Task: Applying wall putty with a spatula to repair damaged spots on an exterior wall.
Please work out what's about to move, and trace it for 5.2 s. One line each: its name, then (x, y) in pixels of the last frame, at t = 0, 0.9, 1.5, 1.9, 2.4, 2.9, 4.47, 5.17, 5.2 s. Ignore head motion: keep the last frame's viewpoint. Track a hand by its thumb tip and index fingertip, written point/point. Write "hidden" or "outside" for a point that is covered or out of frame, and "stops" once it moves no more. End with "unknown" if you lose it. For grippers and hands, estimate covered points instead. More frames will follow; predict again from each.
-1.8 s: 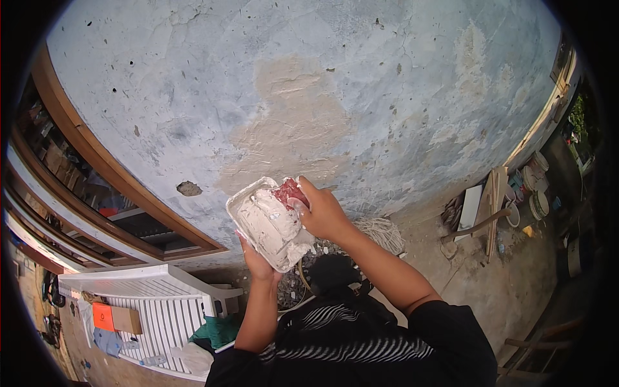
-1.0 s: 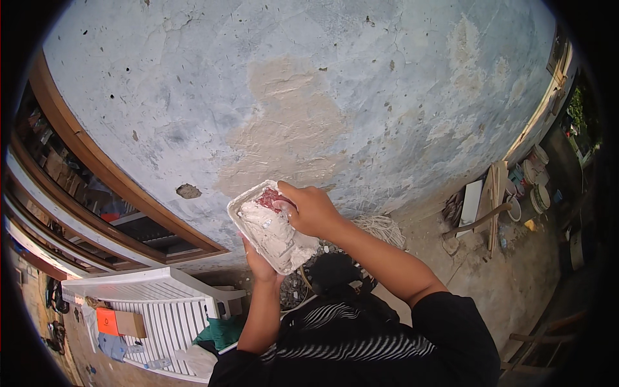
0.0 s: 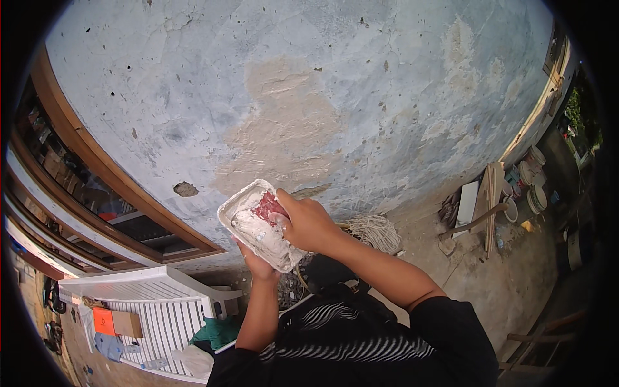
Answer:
white plastic putty tray: (259, 226) (274, 232) (277, 233) (283, 237) (276, 232) (261, 220) (260, 228) (243, 256) (243, 256)
red putty spatula: (265, 209) (273, 188) (271, 183) (266, 193) (278, 202) (289, 210) (313, 232) (319, 205) (318, 204)
left hand: (234, 235)/(255, 211) (238, 235)/(261, 213) (242, 225)/(270, 214) (253, 222)/(279, 215) (244, 220)/(269, 209) (223, 221)/(248, 201) (238, 234)/(249, 220) (220, 262)/(229, 248) unknown
right hand: (284, 221)/(280, 201) (294, 200)/(284, 179) (292, 191)/(279, 175) (290, 193)/(272, 185) (286, 238)/(272, 244) (309, 209)/(297, 197) (317, 227)/(310, 222) (320, 210)/(321, 202) (321, 210)/(322, 201)

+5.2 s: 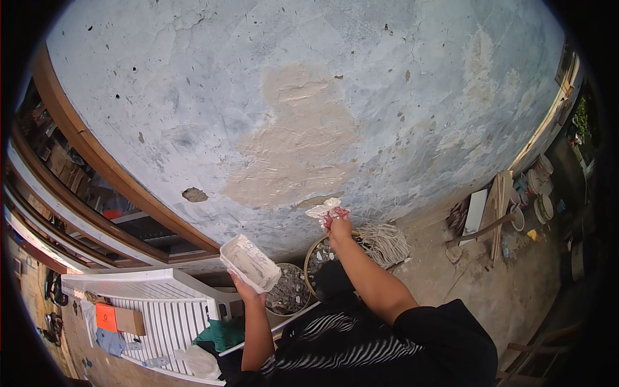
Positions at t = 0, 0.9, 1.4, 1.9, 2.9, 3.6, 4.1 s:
red putty spatula: (329, 212) (349, 229) (316, 217) (302, 210) (317, 206) (319, 221) (300, 210)
right hand: (331, 218)/(332, 208) (353, 228)/(351, 225) (316, 221)/(314, 216) (297, 213)/(294, 210) (314, 209)/(312, 203) (319, 229)/(315, 221) (298, 213)/(295, 209)

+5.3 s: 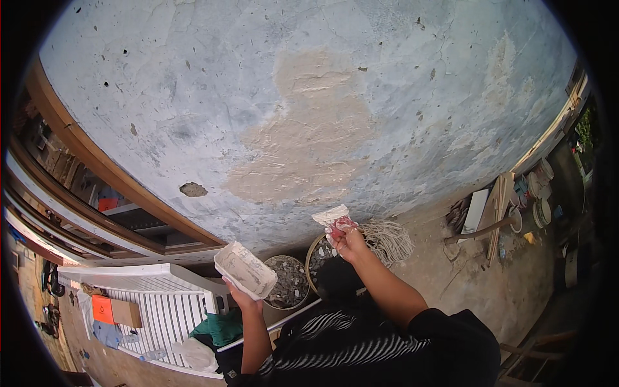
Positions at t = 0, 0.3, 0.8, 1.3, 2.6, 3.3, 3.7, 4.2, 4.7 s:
red putty spatula: (337, 222) (335, 203) (359, 210) (363, 186) (348, 219) (352, 222) (345, 197) (354, 214) (373, 202)
right hand: (339, 223)/(336, 220) (336, 199)/(335, 198) (361, 215)/(358, 210) (364, 189)/(361, 185) (348, 223)/(345, 218) (355, 222)/(350, 219) (345, 194)/(343, 191) (355, 213)/(352, 210) (373, 207)/(370, 202)

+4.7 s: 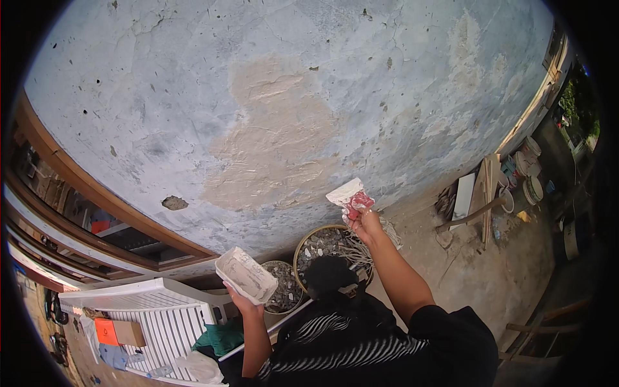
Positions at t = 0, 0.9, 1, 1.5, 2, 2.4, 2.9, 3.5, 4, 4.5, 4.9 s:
red putty spatula: (352, 198) (329, 206) (329, 213) (323, 206) (337, 183) (330, 210) (341, 194) (342, 193) (335, 195) (301, 206) (315, 191)
right hand: (353, 203)/(350, 199) (327, 210)/(327, 207) (327, 221)/(326, 217) (321, 209)/(319, 204) (341, 184)/(336, 183) (331, 211)/(329, 207) (346, 198)/(342, 195) (347, 196)/(345, 192) (337, 201)/(334, 198) (299, 207)/(298, 204) (317, 192)/(316, 189)

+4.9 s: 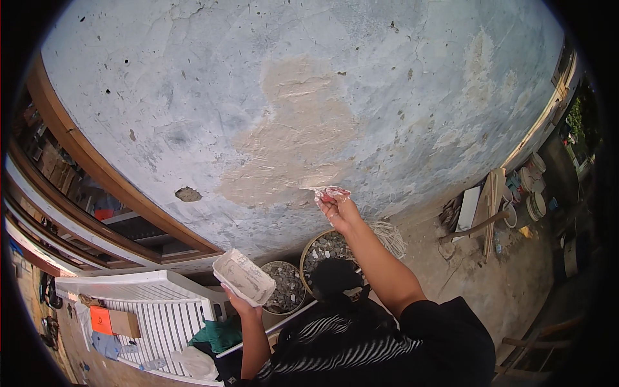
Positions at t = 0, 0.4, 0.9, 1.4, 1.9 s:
white plastic putty tray: (257, 273) (260, 273) (324, 257) (385, 281) (410, 289)
red putty spatula: (328, 193) (355, 226) (386, 245) (438, 245) (437, 258)
right hand: (329, 194)/(328, 191) (360, 236)/(355, 228) (388, 257)/(384, 250) (443, 257)/(437, 250) (443, 270)/(441, 262)

